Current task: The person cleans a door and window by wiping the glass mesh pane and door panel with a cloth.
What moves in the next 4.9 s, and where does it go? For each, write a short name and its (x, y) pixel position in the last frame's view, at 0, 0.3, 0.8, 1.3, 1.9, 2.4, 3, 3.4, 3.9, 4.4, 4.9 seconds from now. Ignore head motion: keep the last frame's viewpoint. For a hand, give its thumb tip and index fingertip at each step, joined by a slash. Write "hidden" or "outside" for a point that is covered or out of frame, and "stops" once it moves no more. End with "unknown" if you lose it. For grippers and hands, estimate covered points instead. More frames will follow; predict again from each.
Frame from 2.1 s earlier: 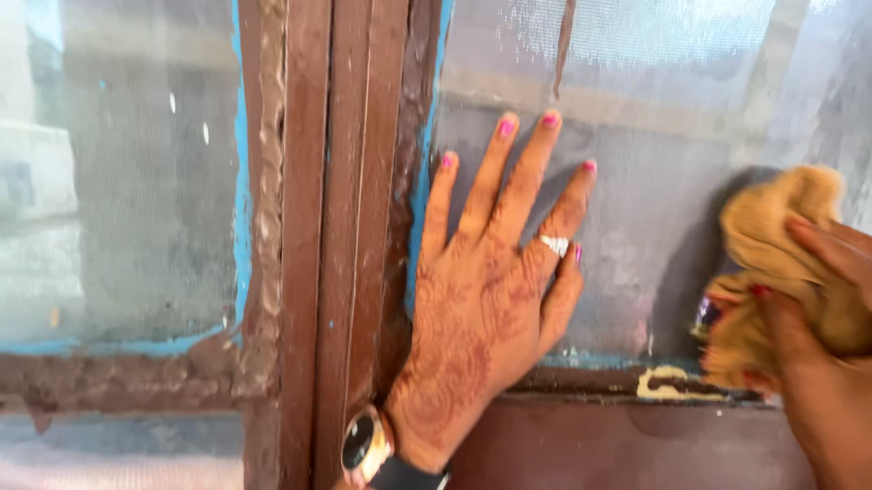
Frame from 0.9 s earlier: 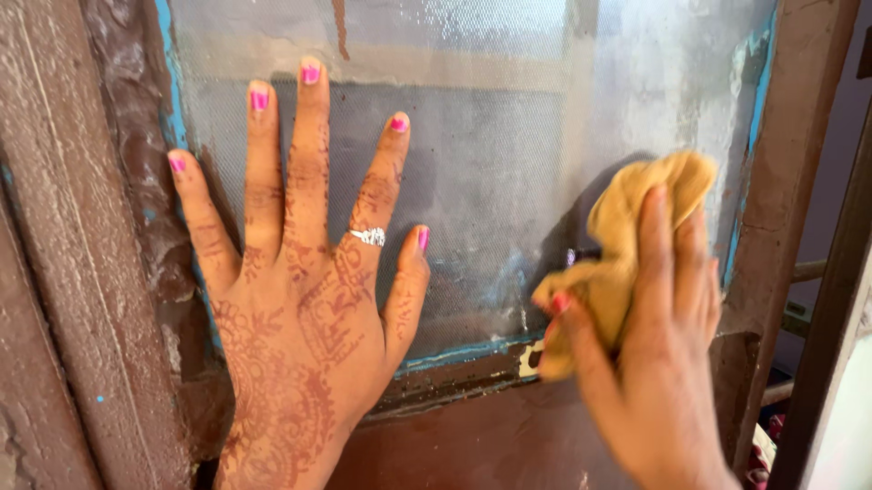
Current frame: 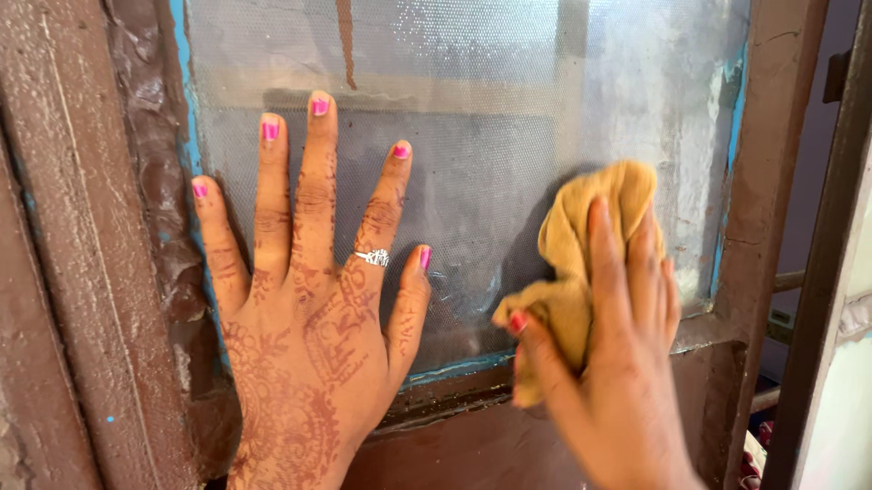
mustard-yellow cleaning cloth: (589, 272) (552, 266) (596, 229) (598, 238) (581, 241) (584, 257) (556, 247) (560, 241) (566, 232) (564, 255) (559, 275)
left hand: (422, 249)/(400, 147) (421, 245)/(403, 144) (421, 248)/(405, 148) (425, 252)/(402, 148) (416, 256)/(394, 152) (417, 260)/(396, 157) (419, 255)/(394, 166) (410, 253)/(390, 167) (401, 254)/(382, 159) (402, 255)/(378, 159) (399, 260)/(373, 167)
right hand: (519, 322)/(599, 208) (500, 311)/(559, 198) (548, 266)/(620, 154) (553, 278)/(622, 167) (538, 274)/(605, 163) (526, 299)/(602, 192) (517, 274)/(574, 186) (514, 273)/(574, 193) (522, 268)/(574, 175) (524, 287)/(568, 188) (516, 308)/(568, 206)

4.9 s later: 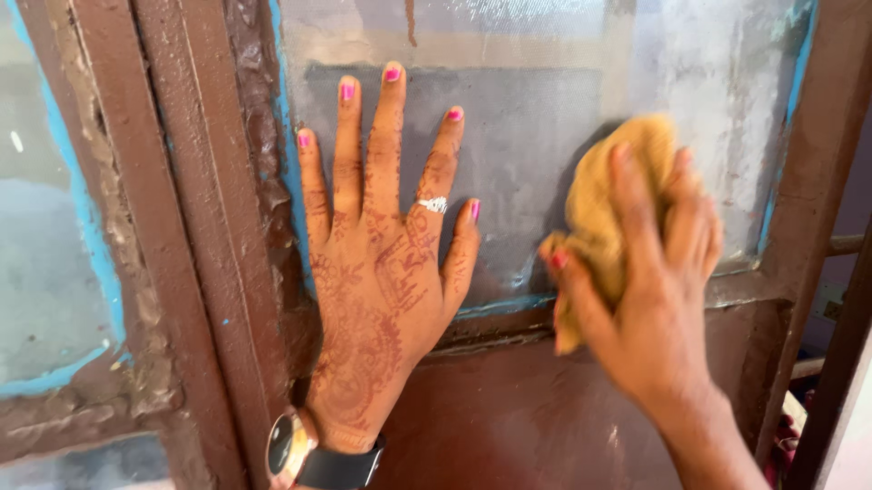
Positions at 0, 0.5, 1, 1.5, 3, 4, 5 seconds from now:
mustard-yellow cleaning cloth: (616, 225) (604, 254) (619, 278) (619, 241) (614, 252) (663, 211) (776, 145)
left hand: (469, 204)/(452, 115) (450, 215)/(437, 183) (464, 214)/(448, 212) (460, 211)/(440, 205) (466, 211)/(449, 115) (461, 209)/(444, 108) (464, 178)/(459, 49)
right hand: (570, 255)/(631, 158) (572, 280)/(624, 190) (603, 299)/(631, 225) (610, 276)/(628, 191) (609, 280)/(624, 199) (645, 242)/(668, 147) (700, 203)/(780, 53)

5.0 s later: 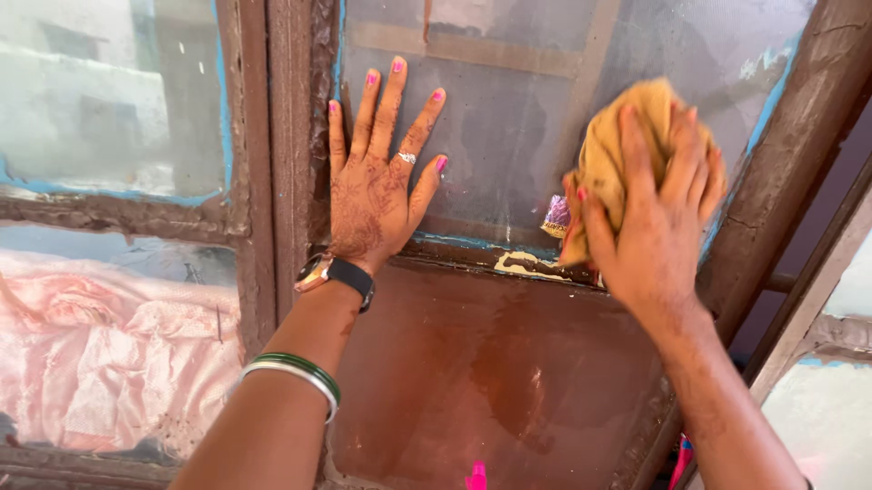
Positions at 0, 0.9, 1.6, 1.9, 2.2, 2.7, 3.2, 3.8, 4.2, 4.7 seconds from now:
mustard-yellow cleaning cloth: (629, 170) (609, 159) (584, 174) (578, 143) (497, 140) (464, 168) (460, 175) (456, 176) (401, 101) (414, 122)
left hand: (442, 160)/(442, 93) (439, 166)/(433, 100) (435, 168)/(431, 98) (436, 170)/(430, 101) (460, 194)/(426, 101) (465, 208)/(405, 104) (459, 219)/(449, 144) (463, 219)/(448, 183) (445, 155)/(453, 87) (474, 187)/(479, 117)
right hand: (588, 199)/(631, 115) (583, 180)/(624, 102) (556, 204)/(586, 129) (541, 158)/(574, 84) (468, 149)/(474, 78) (465, 167)/(473, 106) (492, 139)/(504, 75) (591, 104)/(608, 37) (595, 110)/(612, 42) (598, 107)/(619, 39)

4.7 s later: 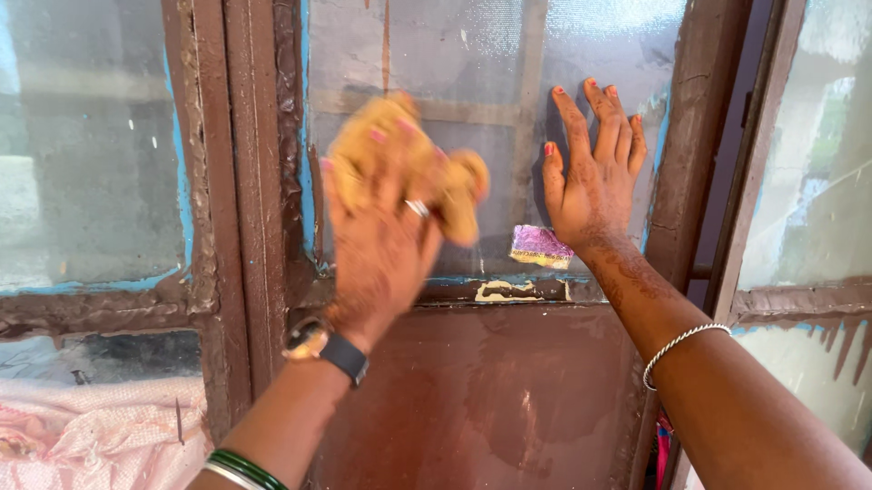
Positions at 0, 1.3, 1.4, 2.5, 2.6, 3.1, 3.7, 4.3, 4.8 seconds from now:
mustard-yellow cleaning cloth: (402, 166) (447, 251) (443, 248) (426, 243) (441, 259) (428, 238) (405, 223) (450, 268) (445, 261)
left hand: (462, 222)/(462, 159) (466, 282)/(469, 220) (468, 280)/(469, 218) (452, 273)/(456, 218) (458, 295)/(474, 242) (452, 272)/(463, 219) (434, 260)/(438, 206) (456, 303)/(486, 255) (457, 297)/(476, 245)

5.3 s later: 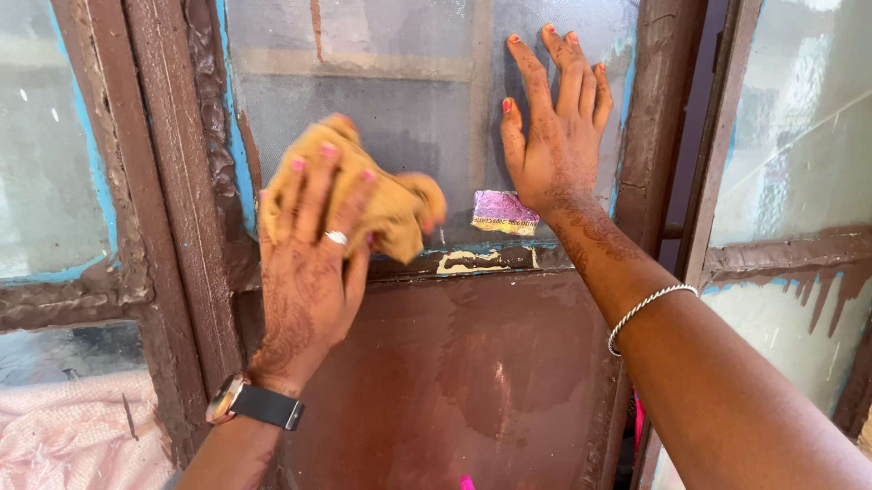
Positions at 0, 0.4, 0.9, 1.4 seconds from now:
mustard-yellow cleaning cloth: (347, 193) (380, 212) (405, 172) (380, 138)
left hand: (376, 242)/(383, 181) (396, 260)/(406, 197) (428, 216)/(435, 149) (400, 191)/(406, 120)

